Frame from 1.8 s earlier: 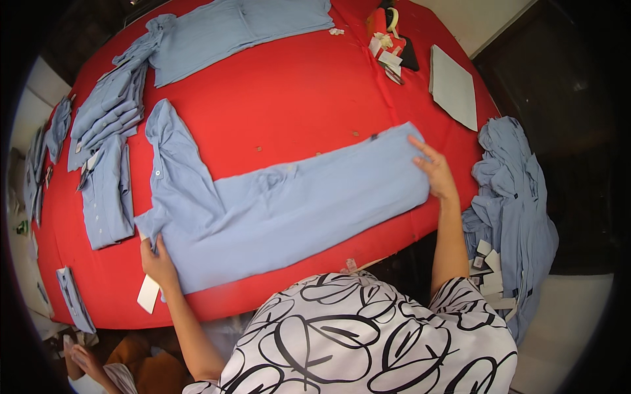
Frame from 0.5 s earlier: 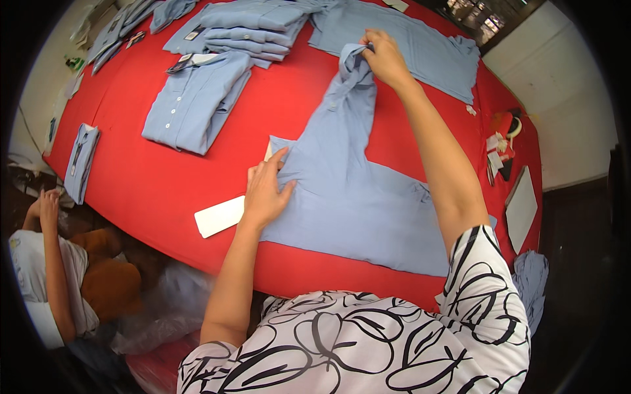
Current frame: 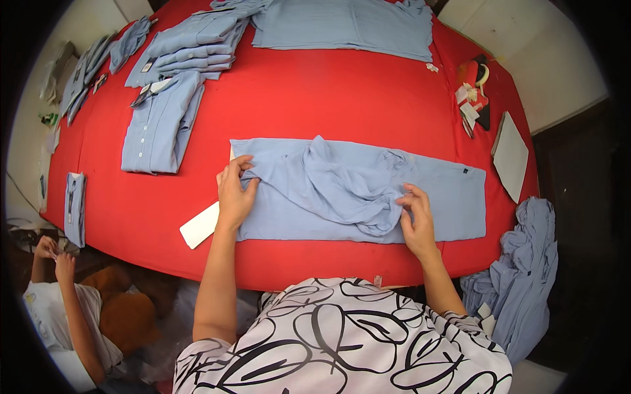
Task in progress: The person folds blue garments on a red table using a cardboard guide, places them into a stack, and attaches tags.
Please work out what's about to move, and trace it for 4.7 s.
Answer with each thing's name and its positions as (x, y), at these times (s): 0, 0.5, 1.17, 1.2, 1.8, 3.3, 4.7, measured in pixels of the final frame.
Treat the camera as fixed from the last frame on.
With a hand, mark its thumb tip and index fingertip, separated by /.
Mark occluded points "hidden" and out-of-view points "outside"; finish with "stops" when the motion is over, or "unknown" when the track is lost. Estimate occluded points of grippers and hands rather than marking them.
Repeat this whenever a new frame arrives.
light blue shirt with cardboard insert and two tags: (350, 192) (358, 194) (357, 193) (353, 192) (357, 191) (337, 188) (315, 188)
left hand: (255, 179)/(252, 167) (246, 182)/(252, 179) (246, 179)/(250, 176) (248, 177)/(251, 174) (308, 200)/(300, 168) (374, 220)/(382, 197) (296, 188)/(293, 167)
right hand: (401, 213)/(399, 203) (390, 200)/(394, 180) (348, 228)/(348, 208) (353, 222)/(355, 203) (404, 189)/(416, 181) (409, 213)/(419, 197) (341, 221)/(324, 197)

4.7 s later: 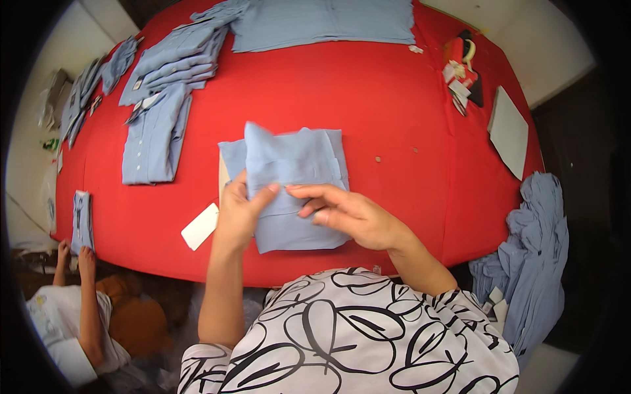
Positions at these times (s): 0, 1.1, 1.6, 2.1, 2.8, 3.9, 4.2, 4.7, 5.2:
light blue shirt with cardboard insert and two tags: (293, 182) (311, 176) (313, 162) (313, 162) (315, 164) (315, 163) (312, 162) (309, 161) (315, 162)
left hand: (275, 184)/(273, 164) (280, 209)/(279, 219) (267, 209)/(264, 208) (264, 197)/(263, 197) (268, 199)/(259, 201) (323, 191)/(306, 154) (321, 192)/(308, 158) stops
right hand: (320, 211)/(302, 189) (286, 145)/(291, 111) (273, 194)/(264, 174) (356, 215)/(357, 211) (350, 214)/(359, 226) (311, 141)/(313, 140) (335, 103)/(338, 106) (331, 97)/(335, 101) (399, 111)/(402, 114)

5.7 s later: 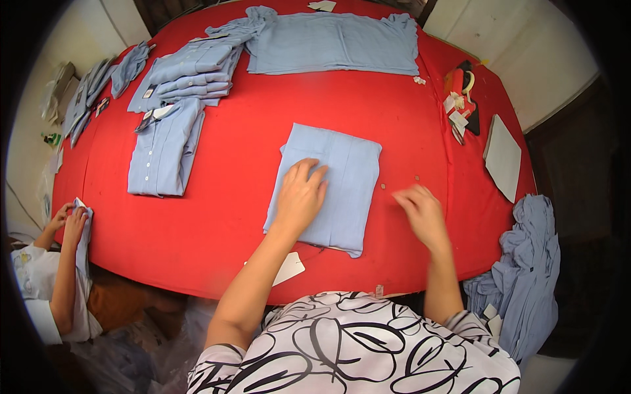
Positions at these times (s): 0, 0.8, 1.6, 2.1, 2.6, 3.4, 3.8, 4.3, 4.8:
light blue shirt with cardboard insert and two tags: (328, 187) (323, 189) (323, 190) (326, 186) (324, 189) (321, 188) (322, 191) (326, 194) (267, 225)
left hand: (330, 190)/(328, 168) (334, 188)/(337, 169) (292, 180)/(284, 159) (278, 214)/(262, 207) (277, 217)/(262, 211) (275, 215)/(259, 211) (281, 215)/(264, 211) (281, 224)/(268, 206) (198, 228)/(210, 203)
right hand: (402, 201)/(401, 196) (368, 132)/(365, 138) (443, 315)/(436, 321) (469, 189)/(486, 190) (488, 218)/(498, 219) (399, 322)/(411, 330) (386, 318)/(373, 324) (365, 244)/(367, 228) (384, 224)/(380, 213)

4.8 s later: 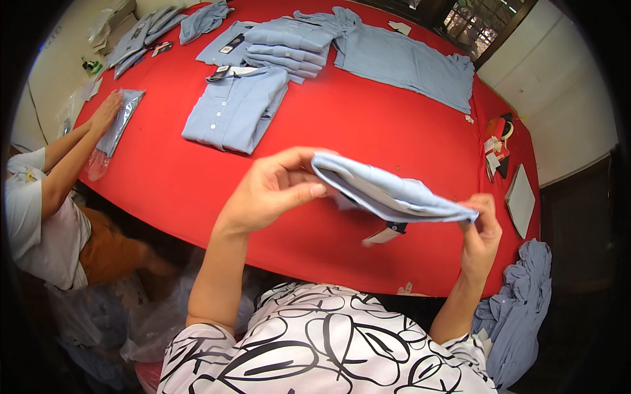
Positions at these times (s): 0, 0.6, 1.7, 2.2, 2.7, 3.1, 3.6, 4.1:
light blue shirt with cardboard insert and two tags: (389, 192) (325, 198) (326, 193) (322, 191) (244, 125) (222, 109) stops
folded light blue buttoned shirt with one tag: (237, 110) (237, 110) (237, 110) (207, 169) (186, 228) (185, 233) (222, 234) (379, 224)
left hand: (319, 180)/(332, 162) (301, 142)/(300, 132) (213, 138)/(216, 149) (187, 200)/(177, 191) (181, 275)/(166, 268) (186, 276)/(176, 267) (244, 275)/(241, 266) (335, 218)/(326, 203)
right hand: (455, 216)/(455, 207) (375, 159)/(374, 149) (376, 157)/(377, 152) (357, 177)/(359, 155) (272, 101)/(278, 84) (257, 123)/(267, 114) (258, 224)/(261, 180) (408, 227)/(420, 198)

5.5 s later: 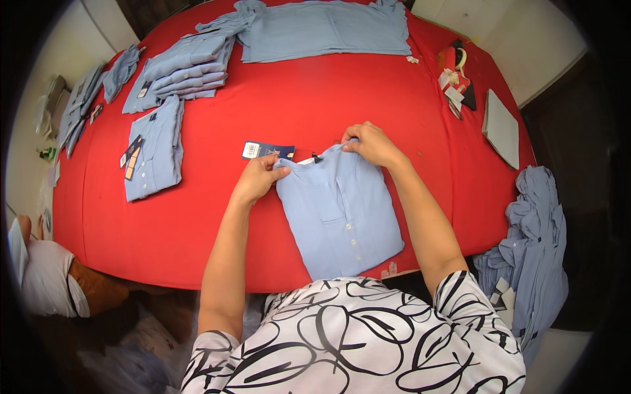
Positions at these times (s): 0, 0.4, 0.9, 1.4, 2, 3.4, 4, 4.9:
left hand: (289, 170)/(287, 171) (321, 152)/(311, 138) (359, 148)/(345, 148) (353, 155)/(340, 155) (357, 161)/(346, 152) (288, 177)/(288, 172) (286, 186)/(275, 181) (289, 176)/(283, 170)
right hand: (345, 152)/(344, 143) (372, 163)/(379, 146) (379, 179)/(366, 155) (390, 210)/(386, 192) (390, 252)/(395, 234) (315, 178)/(309, 170) (356, 155)/(355, 154) (367, 169)/(366, 162)

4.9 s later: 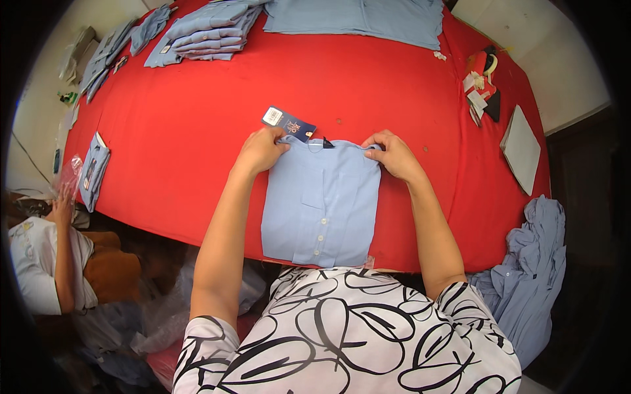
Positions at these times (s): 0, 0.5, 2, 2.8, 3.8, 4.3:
folded light blue buttoned shirt with one tag: (321, 202) (300, 167) (303, 181) (304, 185) (301, 184) (297, 186)
left hand: (284, 146)/(281, 139) (277, 100)/(266, 88) (287, 114)/(287, 110) (288, 116)/(288, 112) (303, 120)/(311, 112) (300, 138)/(296, 115)
right hand: (366, 153)/(366, 146) (350, 132)/(353, 125) (362, 140)/(356, 139) (356, 143)/(358, 139) (352, 162)/(343, 148) (351, 160)/(352, 149)

